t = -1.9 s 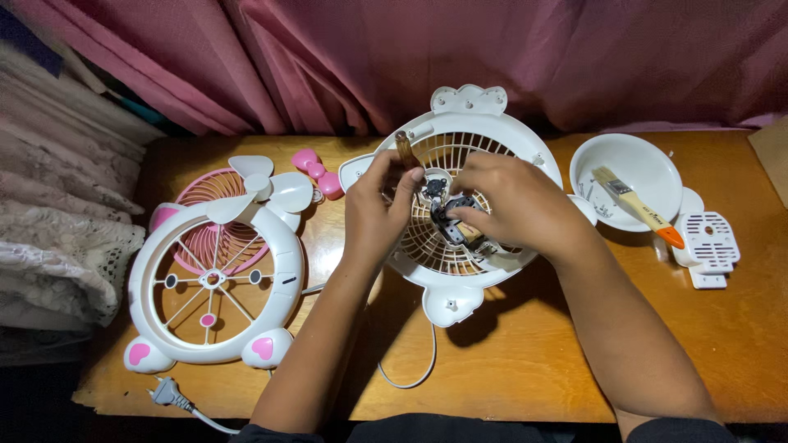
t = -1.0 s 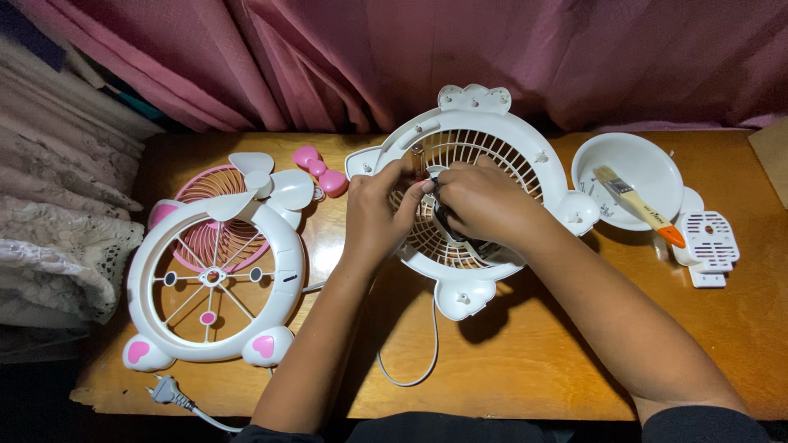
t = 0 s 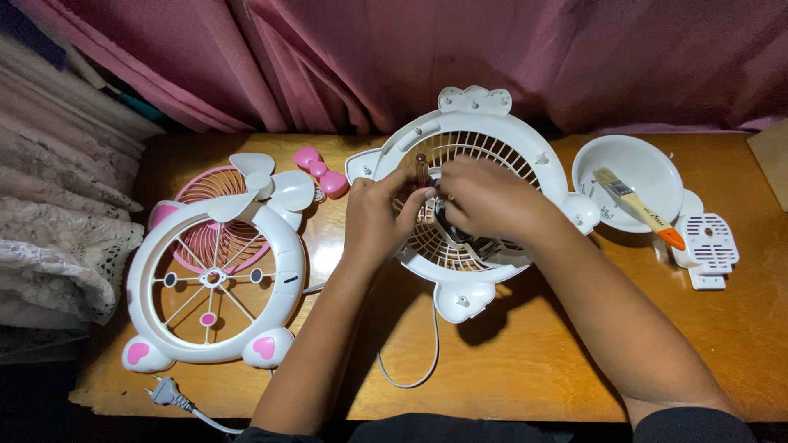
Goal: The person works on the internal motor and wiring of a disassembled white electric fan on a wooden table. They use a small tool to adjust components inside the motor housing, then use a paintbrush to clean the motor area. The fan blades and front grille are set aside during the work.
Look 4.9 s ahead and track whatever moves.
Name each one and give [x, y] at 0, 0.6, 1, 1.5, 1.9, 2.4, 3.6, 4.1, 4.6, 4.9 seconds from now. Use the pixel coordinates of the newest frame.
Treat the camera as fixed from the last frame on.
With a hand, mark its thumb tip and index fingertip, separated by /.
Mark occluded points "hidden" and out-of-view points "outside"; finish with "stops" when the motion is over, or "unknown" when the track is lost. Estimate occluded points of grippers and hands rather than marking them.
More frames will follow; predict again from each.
amber-handled screwdriver: [422, 171] [468, 171] [471, 173] [479, 170] hidden hidden hidden hidden hidden hidden
metal fan motor with coil: [451, 224] [468, 225] [468, 226] [469, 224] [467, 226] [465, 224] [465, 227] [466, 228] [462, 224] [460, 223]
left hand: [434, 193]/[420, 183] [452, 206]/[448, 192] [451, 204]/[449, 190] [452, 205]/[448, 193] [453, 210]/[452, 188] [460, 201]/[459, 181] [447, 201]/[452, 186] [455, 205]/[450, 188] [433, 212]/[435, 206] [438, 213]/[431, 208]
right hand: [451, 207]/[452, 197] [449, 177]/[458, 162] [452, 178]/[461, 167] [457, 172]/[470, 167] [454, 186]/[452, 163] [460, 188]/[469, 179] [452, 199]/[468, 180] [452, 195]/[466, 180] [461, 205]/[456, 183] [461, 204]/[456, 179]

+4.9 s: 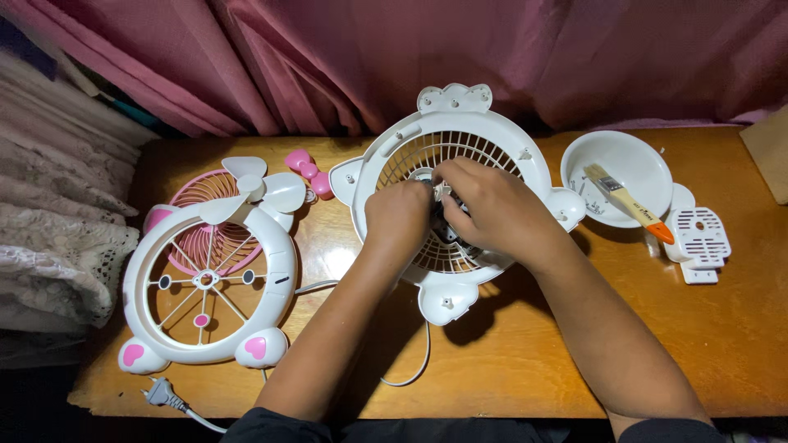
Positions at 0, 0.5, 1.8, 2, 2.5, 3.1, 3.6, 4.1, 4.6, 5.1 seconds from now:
amber-handled screwdriver: hidden hidden [458, 202] [456, 202] [450, 206] [458, 203] [501, 175] [506, 178] [512, 181] [514, 183]
metal fan motor with coil: [448, 221] [450, 227] [457, 228] [454, 228] [452, 228] [455, 228] [467, 221] stops
black motor bearing bracket: hidden hidden [446, 208] [444, 205] [440, 206] [441, 202] [468, 166] [475, 169] [479, 175] [481, 168]
left hand: [429, 212]/[422, 207] [426, 236]/[429, 191] [434, 219]/[427, 205] [435, 218]/[428, 200] [425, 219]/[427, 193] [424, 214]/[429, 192] [439, 178]/[436, 169] [443, 176]/[445, 168] [447, 176]/[453, 173] [451, 175]/[455, 175]
right hand: [447, 203]/[442, 178] [443, 201]/[440, 176] [452, 205]/[452, 170] [460, 216]/[442, 186] [461, 217]/[443, 194] [459, 212]/[442, 187] [470, 185]/[468, 155] [474, 189]/[472, 160] [477, 194]/[474, 165] [477, 185]/[477, 159]

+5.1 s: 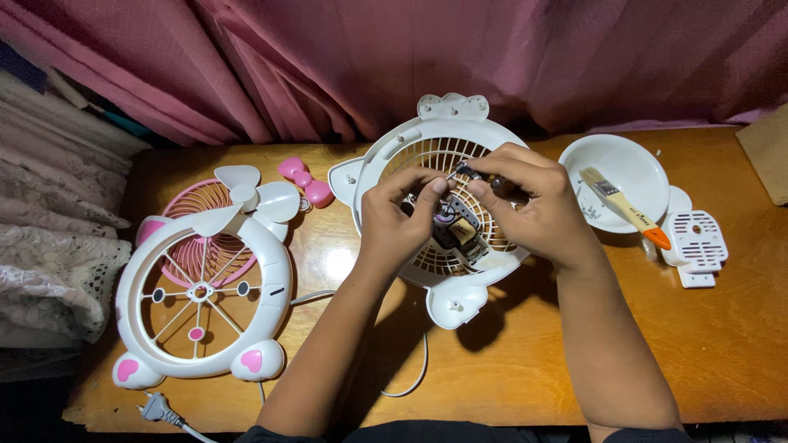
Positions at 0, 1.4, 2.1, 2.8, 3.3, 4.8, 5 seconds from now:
black motor bearing bracket: [469, 174] [470, 179] [465, 182] [465, 183] [461, 183] [451, 190] [449, 191]
left hand: [441, 180]/[445, 180] [435, 180]/[452, 182] [443, 181]/[451, 188] [451, 186]/[447, 179] [445, 183]/[445, 180] [455, 193]/[451, 180] [456, 194]/[452, 181]
right hand: [466, 190]/[465, 165] [471, 197]/[465, 172] [467, 200]/[462, 177] [465, 202]/[462, 178] [466, 205]/[460, 179] [467, 194]/[471, 183] [469, 199]/[473, 186]

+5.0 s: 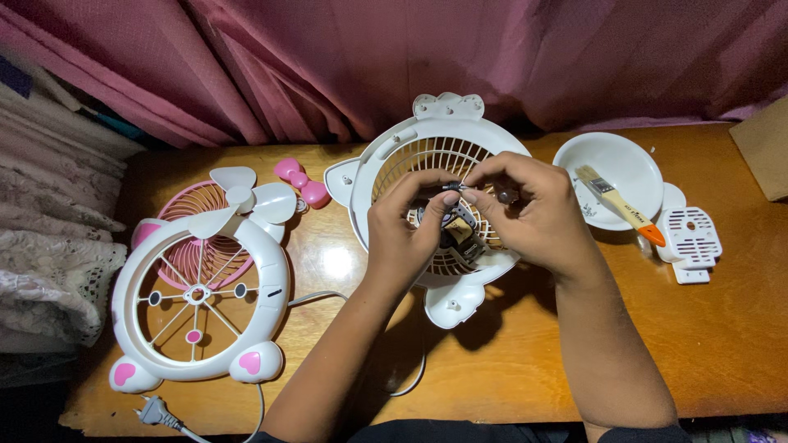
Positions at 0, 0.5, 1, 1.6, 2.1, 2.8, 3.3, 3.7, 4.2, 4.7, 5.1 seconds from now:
amber-handled screwdriver: [507, 196] [504, 191] [505, 191] [506, 189] [503, 190] [509, 199] [556, 192] [611, 170] [597, 168] [529, 203] [597, 176]
black motor bearing bracket: [446, 188] [446, 189] [447, 189] [451, 189] [450, 189] [454, 190] [461, 193] [482, 203] [482, 202] [481, 200] [551, 169]
left hand: [452, 192]/[448, 179] [452, 193]/[450, 181] [453, 194]/[449, 181] [453, 194]/[450, 182] [452, 194]/[450, 182] [456, 194]/[454, 181] [464, 193]/[461, 183] [482, 204]/[481, 191] [466, 195]/[473, 184] [465, 198]/[468, 183] [483, 211]/[491, 191]
right hand: [465, 197]/[470, 183] [470, 199]/[473, 182] [467, 188]/[469, 188] [468, 191]/[471, 186] [467, 196]/[473, 189] [468, 200]/[472, 187] [530, 188]/[522, 178] [591, 184]/[599, 169] [582, 184]/[597, 173] [487, 216]/[485, 189] [557, 183]/[553, 166]

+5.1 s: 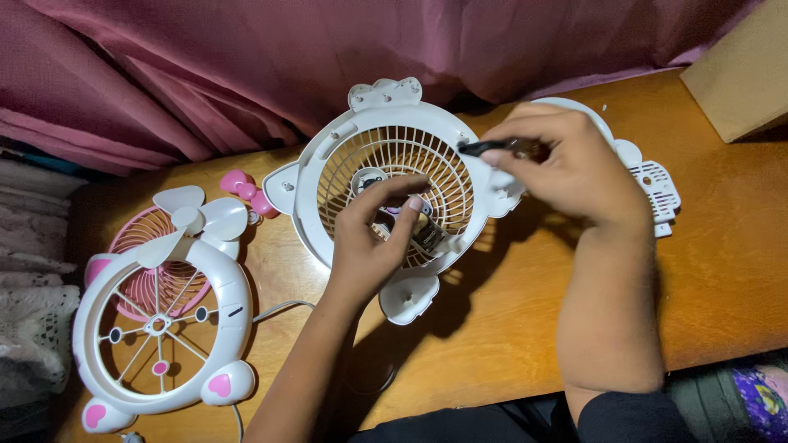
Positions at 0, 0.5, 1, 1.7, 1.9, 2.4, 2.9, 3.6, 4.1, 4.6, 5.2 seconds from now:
amber-handled screwdriver: [527, 149] [567, 129] [573, 127] [496, 195] [472, 212] [435, 254] [400, 268] [543, 248] [641, 243] [622, 217] [665, 216]
metal fan motor with coil: [415, 221] [415, 221] [415, 221] [415, 221] [415, 221] [415, 221] [415, 221] [415, 221] [415, 221] [435, 214] [410, 217]
black motor bearing bracket: [481, 148] [544, 151] [531, 147] [434, 209] [420, 219] [396, 243] [368, 254] [512, 227] [603, 228] [602, 223] [600, 218]
left hand: [418, 201]/[423, 180] [436, 212]/[446, 196] [407, 225]/[430, 188] [431, 228]/[420, 196] [409, 235]/[402, 212] [385, 260]/[374, 238] [349, 271]/[342, 247] [416, 264]/[417, 244] [467, 244]/[466, 218] [471, 236]/[468, 211] [370, 228]/[399, 198]
right hand: [488, 162]/[483, 144] [541, 156]/[550, 142] [549, 146]/[541, 133] [450, 222]/[449, 196] [429, 242]/[426, 209] [401, 271]/[391, 234] [365, 281]/[360, 244] [509, 244]/[524, 223] [608, 238]/[626, 230] [603, 217]/[626, 211] [641, 197]/[655, 201]

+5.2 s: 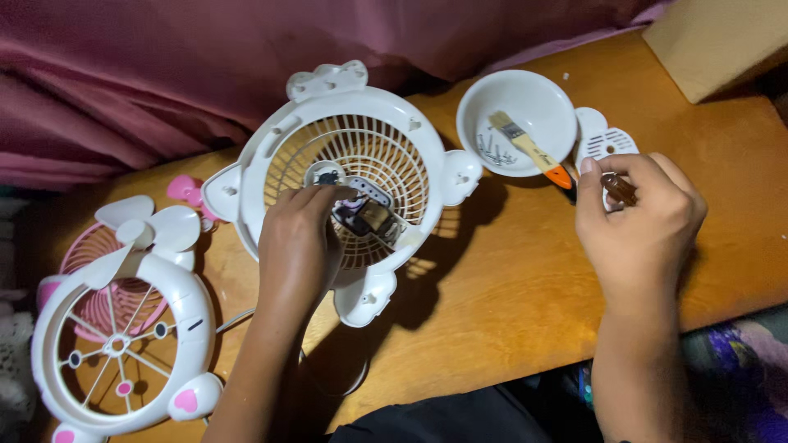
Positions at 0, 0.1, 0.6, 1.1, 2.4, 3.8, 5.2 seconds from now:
amber-handled screwdriver: [617, 190] [573, 192] [348, 196] hidden [370, 170] [555, 176] hidden
metal fan motor with coil: [364, 212] [363, 209] [348, 213] [346, 215] [361, 204] stops
purple motor rotor: [351, 204] [351, 204] [342, 203] [341, 202] [312, 196] [502, 181] [538, 198]
left hand: [319, 228]/[345, 194] [315, 222]/[332, 195] [318, 235]/[312, 228] [321, 239]/[311, 243] [299, 210]/[281, 185] [367, 232]/[373, 213] [390, 226]/[390, 205]
right hand: [592, 172]/[606, 175] [542, 168]/[549, 170] [345, 208]/[335, 186] [350, 202]/[335, 195] [331, 187]/[327, 172] [520, 172]/[520, 158] [561, 204]/[564, 197]

